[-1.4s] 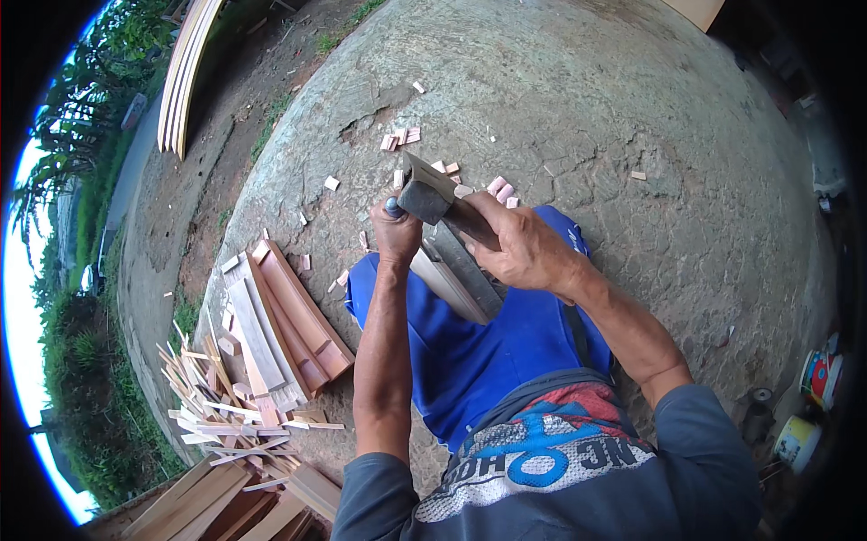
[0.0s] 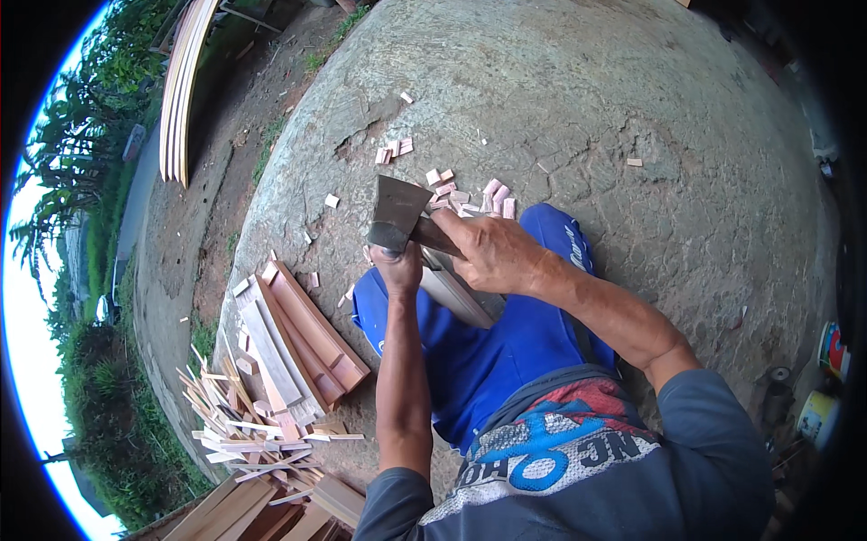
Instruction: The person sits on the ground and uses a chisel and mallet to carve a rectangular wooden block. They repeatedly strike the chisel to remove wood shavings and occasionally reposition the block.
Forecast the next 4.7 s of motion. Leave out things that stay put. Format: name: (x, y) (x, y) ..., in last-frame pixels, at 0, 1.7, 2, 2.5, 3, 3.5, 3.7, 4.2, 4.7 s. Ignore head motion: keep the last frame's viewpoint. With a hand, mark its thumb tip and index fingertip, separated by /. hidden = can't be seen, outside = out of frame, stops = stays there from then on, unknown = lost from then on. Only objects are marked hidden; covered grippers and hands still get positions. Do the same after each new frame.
hatchet with wooden handle: (415, 225) (451, 204) (512, 217) (526, 230) (530, 229) (532, 229) (522, 224) (441, 225) (467, 258)
blue-handled chisel: (392, 253) (439, 225) (503, 229) (515, 248) (521, 244) (522, 244) (508, 236) (345, 278) (365, 267)
notched rectangular wooden block: (455, 295) (455, 295) (440, 295) (453, 298) (437, 305) (447, 307) (447, 294) (436, 300) (436, 300)
left hand: (413, 227)/(415, 235) (366, 220)/(386, 210) (454, 284)/(412, 291) (453, 289)/(408, 300) (438, 300)/(430, 298) (459, 303)/(422, 307) (449, 285)/(405, 284) (356, 245)/(336, 253) (369, 241)/(384, 262)
right hand: (456, 254)/(448, 224) (477, 240)/(468, 205) (535, 242)/(532, 219) (552, 254)/(552, 238) (552, 254)/(553, 237) (550, 251)/(552, 234) (537, 245)/(536, 226) (445, 267)/(439, 236) (479, 303)/(474, 276)

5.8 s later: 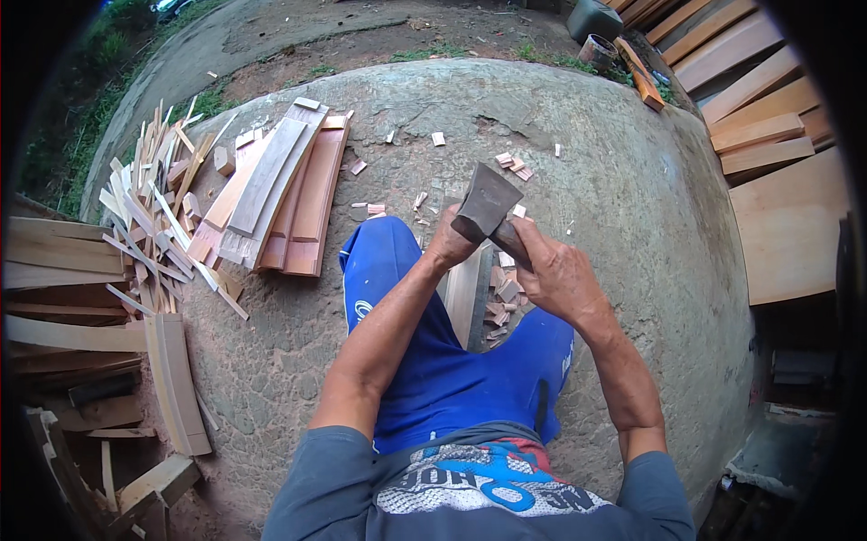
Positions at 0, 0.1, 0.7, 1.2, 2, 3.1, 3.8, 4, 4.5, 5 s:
hatchet with wooden handle: (497, 220) (521, 198) (545, 220) (566, 241) (569, 293) (566, 282) (543, 280) (511, 250) (585, 299) (508, 332)
blue-handled chisel: (477, 217) (478, 217) (471, 219) (481, 210) (555, 285) (547, 268) (521, 266) (488, 236) (468, 307) (463, 312)
notched rectangular wooden block: (462, 289) (462, 289) (462, 289) (462, 289) (487, 307) (470, 295) (510, 294) stops
left hand: (497, 223)/(497, 216) (504, 223)/(502, 222) (489, 209)/(477, 227) (488, 165)/(483, 198) (489, 293)/(458, 286) (465, 292)/(430, 261) (442, 185)/(438, 174) (505, 250)/(498, 228) (480, 312)/(478, 310) (480, 314)/(481, 302)
right hand: (523, 263)/(520, 218) (536, 249)/(544, 197) (544, 266)/(554, 218) (541, 278)/(553, 253) (555, 309)/(553, 301) (554, 300)/(563, 282) (526, 302)/(537, 284) (502, 283)/(517, 262) (553, 320)/(567, 298) (518, 367)/(526, 335)

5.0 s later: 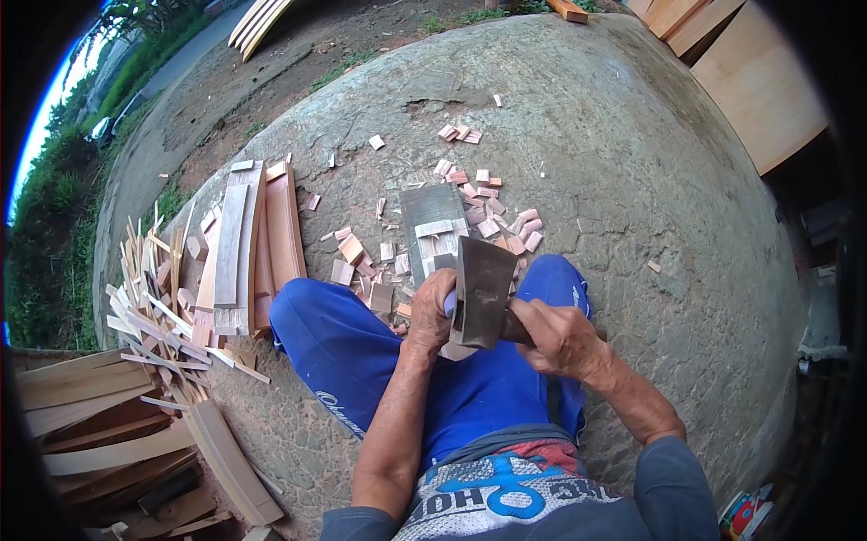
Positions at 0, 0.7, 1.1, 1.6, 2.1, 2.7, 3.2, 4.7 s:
hatchet with wooden handle: (493, 306) (462, 328) (462, 363) (472, 326) (469, 326) (473, 353) (478, 316) (508, 246)
blue-handled chisel: (448, 302) (438, 265) (456, 290) (457, 268) (449, 264) (461, 283) (459, 259) (428, 200)
left hand: (467, 296)/(463, 284) (440, 284)/(440, 275) (472, 287)/(467, 285) (466, 284)/(465, 280) (451, 286)/(451, 280) (477, 280)/(473, 282) (473, 288)/(474, 278) (455, 182)/(440, 204)
right hand: (521, 338)/(511, 302) (498, 349)/(497, 342) (510, 370)/(503, 363) (513, 333)/(515, 327) (512, 337)/(514, 334) (518, 364)/(515, 358) (525, 325)/(523, 317) (516, 293)/(522, 247)

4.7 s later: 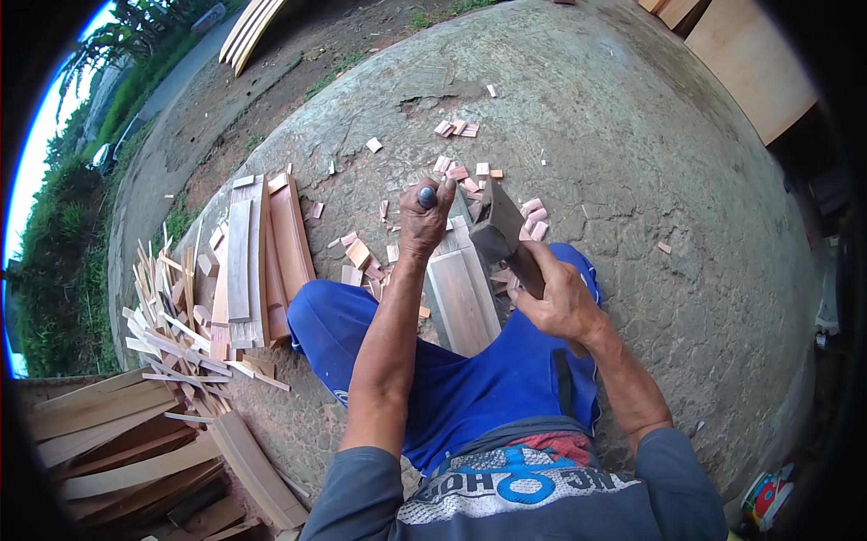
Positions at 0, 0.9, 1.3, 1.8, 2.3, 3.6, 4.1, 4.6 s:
hatchet with wooden handle: (508, 243) (449, 174) (536, 207) (581, 259) (540, 208) (520, 206) (462, 188) (512, 202)
blue-handled chisel: (427, 202) (418, 205) (415, 207) (408, 200) (435, 202) (441, 194) (461, 201) (484, 209)
left hand: (451, 182)/(439, 204) (455, 194)/(445, 201) (441, 190)/(431, 212) (431, 178)/(427, 202) (456, 182)/(444, 203) (459, 175)/(451, 199) (432, 189)/(432, 193) (460, 206)/(438, 193)
right hand: (520, 290)/(523, 244) (500, 220)/(500, 180) (540, 252)/(545, 218) (563, 296)/(569, 266) (549, 248)/(555, 200) (530, 250)/(533, 212) (501, 231)/(494, 195) (524, 243)/(531, 210)

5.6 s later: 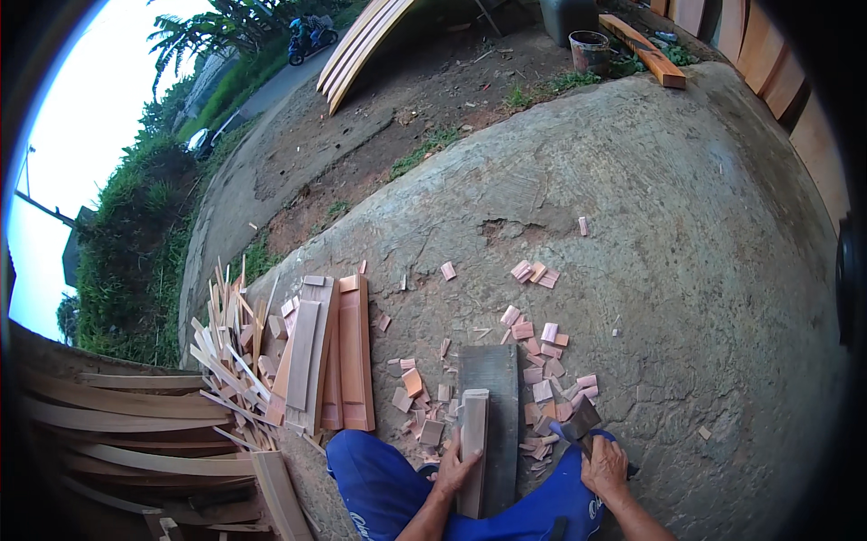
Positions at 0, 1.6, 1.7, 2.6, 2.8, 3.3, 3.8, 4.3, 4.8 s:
hatchet with wooden handle: (584, 430) (492, 445) (497, 450) (529, 483) (523, 484) (447, 462) (403, 423) (432, 414) (458, 440)
blue-handled chisel: (568, 437) (390, 406) (398, 405) (430, 397) (430, 394) (430, 395) (427, 396) stops
left hand: (486, 457)/(460, 429) (402, 400)/(396, 391) (411, 399)/(407, 393) (446, 383)/(448, 406) (447, 381)/(448, 404) (449, 386)/(450, 403) (464, 388)/(463, 377) (471, 383)/(471, 377) (437, 382)/(437, 406)
right hand: (585, 461)/(596, 447) (469, 479)/(489, 446) (474, 484)/(494, 453) (503, 512)/(522, 490) (500, 512)/(516, 490) (461, 492)/(459, 468) (446, 461)/(428, 443) (475, 441)/(457, 425) (476, 474)/(469, 444)

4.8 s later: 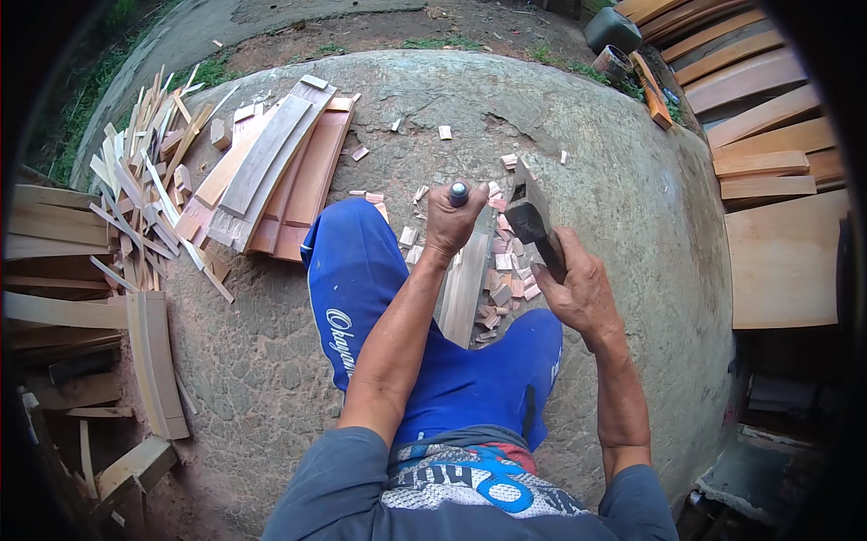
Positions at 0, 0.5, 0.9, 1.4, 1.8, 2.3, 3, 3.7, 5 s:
hatchet with wooden handle: (534, 225) (515, 223) (494, 208) (524, 187) (502, 204) (506, 202) (491, 214) (507, 214) (545, 232)
blue-handled chisel: (458, 197) (467, 196) (474, 201) (483, 208) (479, 211) (475, 215) hidden hidden (469, 219)
left hand: (483, 186)/(472, 211) (494, 191)/(488, 207) (495, 209)/(495, 200) (507, 207)/(506, 206) (513, 216)/(512, 204) (503, 212)/(499, 212) (502, 219)/(502, 209) (512, 228)/(510, 215) (480, 176)/(475, 205)
right hand: (540, 267)/(547, 229) (526, 267)/(534, 233) (525, 252)/(522, 215) (534, 242)/(540, 215) (531, 240)/(530, 214) (531, 250)/(534, 218) (525, 254)/(521, 219) (529, 247)/(532, 227) (521, 264)/(535, 237)

